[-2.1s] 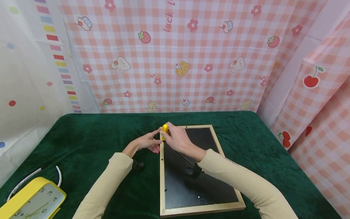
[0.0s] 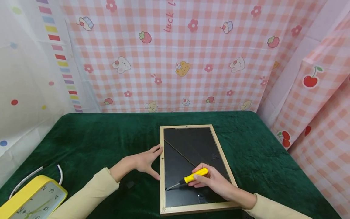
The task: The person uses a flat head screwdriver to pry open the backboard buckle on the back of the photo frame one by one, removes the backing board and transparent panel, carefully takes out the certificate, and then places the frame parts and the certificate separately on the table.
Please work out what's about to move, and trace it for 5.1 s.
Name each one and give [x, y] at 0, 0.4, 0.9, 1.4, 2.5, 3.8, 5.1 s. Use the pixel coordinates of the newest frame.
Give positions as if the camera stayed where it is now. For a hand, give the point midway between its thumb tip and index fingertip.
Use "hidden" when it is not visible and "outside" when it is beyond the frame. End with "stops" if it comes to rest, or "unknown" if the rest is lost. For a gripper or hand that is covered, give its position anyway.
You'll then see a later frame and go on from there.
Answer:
yellow-handled flat head screwdriver: [187, 180] [186, 179] [186, 179] [187, 180] [179, 177] [164, 171] [221, 152]
right hand: [191, 171] [190, 170] [191, 171] [192, 172] [179, 172] [161, 172] [220, 142]

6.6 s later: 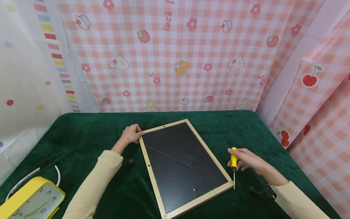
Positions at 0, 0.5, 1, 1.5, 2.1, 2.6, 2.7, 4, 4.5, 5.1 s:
yellow-handled flat head screwdriver: [234, 165] [225, 168] [232, 152] [227, 148] [226, 148] [227, 151] [227, 151] [168, 160] [158, 166] [157, 168]
wooden photo frame: [180, 163] [173, 159] [182, 168] [183, 174] [183, 174] [183, 179] stops
black backing board with stand: [180, 163] [173, 160] [182, 168] [183, 175] [182, 176] [183, 181] [183, 183] [176, 192] stops
left hand: [143, 132] [134, 135] [130, 173] [129, 197] [141, 154] [141, 159] [141, 160] [144, 148] stops
right hand: [225, 153] [223, 153] [227, 138] [220, 135] [218, 135] [219, 138] [218, 138] [173, 151] [165, 158] [163, 162]

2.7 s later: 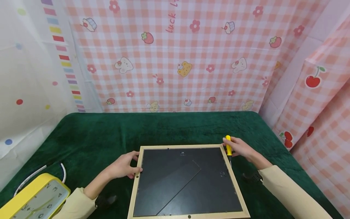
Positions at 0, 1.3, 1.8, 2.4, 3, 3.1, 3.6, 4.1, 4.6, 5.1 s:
yellow-handled flat head screwdriver: [229, 151] [170, 159] [161, 165] [160, 167] [157, 165] [156, 164] [148, 163] [139, 157] [133, 156] [145, 159]
black backing board with stand: [185, 179] [179, 185] stops
left hand: [144, 159] [147, 147] stops
right hand: [221, 139] [176, 151] [168, 158] [166, 161] [160, 159] [158, 158] [147, 158] [136, 159] [132, 159] [143, 154]

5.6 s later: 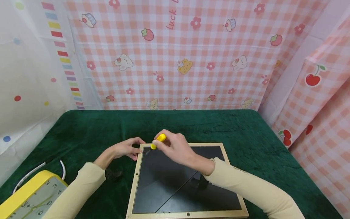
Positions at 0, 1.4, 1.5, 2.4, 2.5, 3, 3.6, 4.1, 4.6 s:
yellow-handled flat head screwdriver: [155, 145] [231, 132] [235, 134] [264, 167] [263, 167] [261, 170] [273, 169] stops
right hand: [155, 140] [232, 132] [236, 134] [263, 163] [262, 163] [260, 164] [242, 156] [197, 162] [186, 166]

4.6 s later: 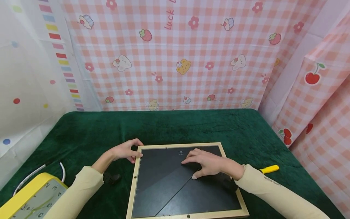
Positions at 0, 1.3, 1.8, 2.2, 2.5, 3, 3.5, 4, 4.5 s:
black backing board with stand: [184, 178] [183, 178] [191, 175] [192, 176] [191, 176] [191, 176] [192, 176] [200, 156] [230, 128]
right hand: [186, 167] [185, 167] [191, 165] [193, 165] [200, 151] [225, 144] [221, 146] [236, 137] [265, 136]

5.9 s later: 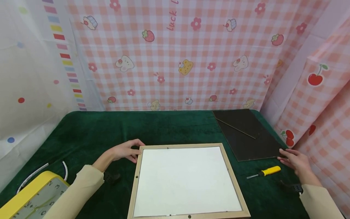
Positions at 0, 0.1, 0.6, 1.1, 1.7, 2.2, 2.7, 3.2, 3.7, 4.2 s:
white certificate sheet: [185, 179] [185, 179] [185, 179] [185, 179] [185, 179] [185, 179] [185, 179] [185, 179] [187, 173] [187, 169]
right hand: [277, 148] [277, 147] [244, 135] [184, 168] [150, 203] [143, 208] [143, 208] [145, 208] [143, 208] [144, 196]

